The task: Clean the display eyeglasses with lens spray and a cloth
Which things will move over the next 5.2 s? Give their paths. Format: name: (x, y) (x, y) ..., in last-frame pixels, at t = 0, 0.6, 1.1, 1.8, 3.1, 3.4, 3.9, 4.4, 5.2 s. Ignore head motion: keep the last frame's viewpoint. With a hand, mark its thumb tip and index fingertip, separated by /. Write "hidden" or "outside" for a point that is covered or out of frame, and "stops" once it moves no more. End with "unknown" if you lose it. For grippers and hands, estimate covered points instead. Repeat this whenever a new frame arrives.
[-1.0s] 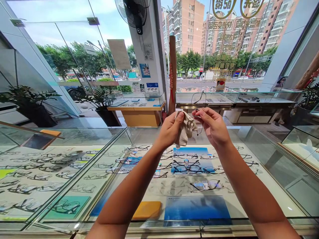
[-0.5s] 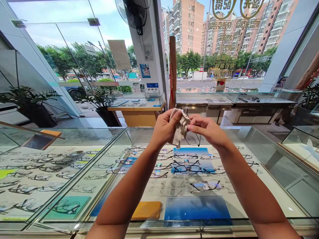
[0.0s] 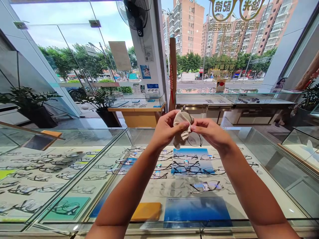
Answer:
thin dark metal-framed eyeglasses: (190, 127) (191, 128) (192, 131) (199, 124) (190, 105) (191, 105) (194, 107) stops
beige cleaning cloth: (181, 127) (182, 131) (181, 130) hidden (157, 119) stops
left hand: (190, 125)/(186, 118) (186, 125)/(186, 123) (179, 111)/(182, 120) (195, 133)/(186, 109) (181, 115)/(166, 101) (181, 116)/(168, 103) (178, 119)/(170, 106) stops
right hand: (190, 128)/(194, 133) (191, 131)/(192, 136) (191, 130)/(192, 134) (199, 124)/(202, 132) (208, 116)/(214, 102) (209, 117)/(213, 103) (213, 117)/(215, 102) (212, 117)/(212, 103) (212, 117)/(212, 103)

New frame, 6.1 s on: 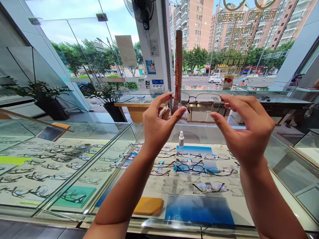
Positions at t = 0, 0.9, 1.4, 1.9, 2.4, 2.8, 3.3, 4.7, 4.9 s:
thin dark metal-framed eyeglasses: (193, 100) (192, 99) (189, 98) (196, 103) (197, 103) (196, 99) (196, 100) (211, 112) (232, 105)
beige cleaning cloth: (164, 112) (161, 115) (162, 112) (165, 117) (167, 117) (165, 116) (166, 118) (179, 148) (172, 134)
left hand: (186, 109)/(175, 95) (185, 111)/(165, 95) (183, 107)/(167, 92) (188, 113)/(168, 95) (193, 114)/(170, 95) (190, 112)/(168, 99) (194, 113)/(166, 99) (197, 111)/(196, 125) (193, 109)/(188, 116)
right hand: (214, 115)/(218, 95) (212, 113)/(216, 94) (221, 108)/(222, 95) (227, 101)/(223, 98) (226, 101)/(222, 100) (230, 103)/(223, 100) (207, 111)/(207, 107) (205, 121)/(206, 120) (217, 119)/(222, 118)

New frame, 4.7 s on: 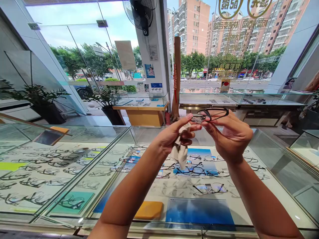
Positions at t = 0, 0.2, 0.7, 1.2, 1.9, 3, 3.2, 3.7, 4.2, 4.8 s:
thin dark metal-framed eyeglasses: (208, 116) (225, 111) (226, 158) (219, 163) (217, 165) stops
round thin-framed eyeglasses with tag: (215, 159) (215, 159) hidden hidden hidden (194, 125) (194, 124) (193, 123) (190, 120) (196, 117)
beige cleaning cloth: (180, 150) (173, 137) (170, 120) (169, 123) (169, 124) (163, 122) (168, 121) (172, 134) (171, 133) (173, 121)
left hand: (196, 115)/(196, 127) (192, 113)/(188, 119) (189, 116)/(181, 123) (189, 122)/(179, 128) (183, 129)/(175, 131) (180, 127)/(174, 130) (186, 122)/(182, 130) (193, 124)/(187, 126) (190, 121)/(185, 123) (191, 119)/(188, 118)
right hand: (203, 124)/(205, 123) (215, 122)/(219, 121) (228, 159)/(229, 159) (221, 166)/(222, 167) (222, 162)/(221, 165) (200, 127)/(190, 125) (201, 127)/(191, 125) (198, 127)/(189, 122) (197, 123)/(194, 121) (197, 117)/(202, 116)

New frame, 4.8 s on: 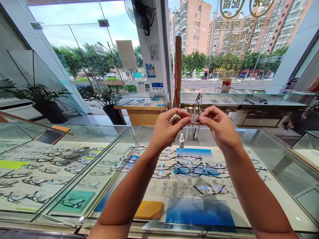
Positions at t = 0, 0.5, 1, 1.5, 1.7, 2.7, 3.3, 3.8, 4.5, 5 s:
round thin-framed eyeglasses with tag: (197, 118) (201, 123) (205, 116) (201, 119) (200, 119) (212, 112) (216, 110) (218, 110) (199, 144) (192, 151)
beige cleaning cloth: (174, 121) (169, 116) (175, 123) (171, 115) (168, 114) hidden hidden (177, 132) (174, 165) hidden
small white spray bottle: (181, 141) (181, 141) (181, 141) (181, 141) (181, 141) (181, 141) (181, 141) (171, 112) (177, 147) (180, 147)
left hand: (192, 119)/(189, 118) (174, 114)/(180, 112) (185, 124)/(188, 125) (173, 113)/(179, 110) (171, 111)/(176, 108) (181, 130)/(178, 127) (183, 144)/(180, 142) (172, 106)/(172, 109) (172, 133)/(180, 150) (185, 143)/(182, 150)
right hand: (198, 118)/(204, 116) (203, 122)/(203, 120) (207, 116)/(206, 111) (204, 116)/(206, 115) (201, 118)/(203, 117) (217, 107)/(215, 111) (223, 105)/(219, 110) (224, 106)/(221, 110) (201, 142)/(201, 145) (190, 154)/(193, 156)

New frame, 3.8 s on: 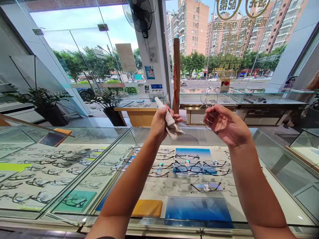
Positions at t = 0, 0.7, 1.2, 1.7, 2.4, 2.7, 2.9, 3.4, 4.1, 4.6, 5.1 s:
round thin-framed eyeglasses with tag: (210, 110) (195, 142) (189, 150) (191, 149) (204, 137) (215, 131) (213, 131) (210, 132) (205, 136) (198, 141) (194, 145)
beige cleaning cloth: (174, 131) (171, 163) hidden hidden (174, 158) hidden hidden hidden (167, 146) (183, 153) (190, 159)
small white spray bottle: (165, 113) (171, 150) (175, 148) (176, 149) (176, 143) (170, 134) (169, 134) (167, 139) (167, 140) stops
left hand: (168, 107)/(169, 109) (169, 132)/(177, 149) (182, 142)/(179, 149) (185, 144)/(182, 149) (181, 142)/(181, 144) (173, 137)/(172, 132) (171, 137)/(170, 133) (169, 141)/(167, 139) (166, 140)/(162, 133) (185, 142)/(182, 142) (193, 149)/(189, 147)
right hand: (215, 106)/(213, 110) (197, 141)/(197, 144) (186, 152)/(189, 155) (190, 148)/(191, 152) (205, 136)/(205, 138) (216, 129)/(217, 131) (214, 130)/(215, 132) (210, 132)/(211, 134) (206, 136)/(206, 138) (198, 141)/(198, 144) (195, 143)/(195, 146)

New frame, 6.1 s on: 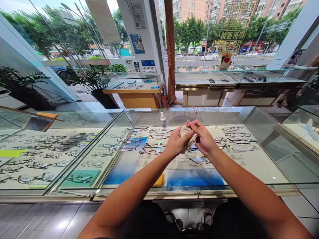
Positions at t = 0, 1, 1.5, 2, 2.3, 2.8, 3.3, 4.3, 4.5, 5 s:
round thin-framed eyeglasses with tag: (190, 123) (186, 129) (185, 132) (188, 128) (185, 129) (184, 131) (184, 131) (194, 129) (194, 129) (190, 93)
beige cleaning cloth: (187, 137) (179, 129) (179, 132) (182, 131) (179, 130) (178, 131) (178, 131) (173, 131) (174, 131) (160, 103)
left hand: (195, 131)/(194, 130) (178, 117)/(183, 121) (188, 127)/(183, 127) (186, 126)/(187, 120) (185, 125)/(182, 118) (181, 120)/(174, 117) (178, 118)/(175, 111) (191, 134)/(183, 115) (190, 134)/(184, 117) (183, 103)/(167, 81)
right hand: (191, 123)/(190, 126) (187, 129)/(189, 133) (184, 134)/(188, 138) (189, 127)/(190, 131) (185, 132)/(187, 136) (184, 134)/(185, 138) (184, 132)/(185, 137) (194, 127)/(197, 133) (195, 126)/(197, 134) (210, 104)/(214, 86)

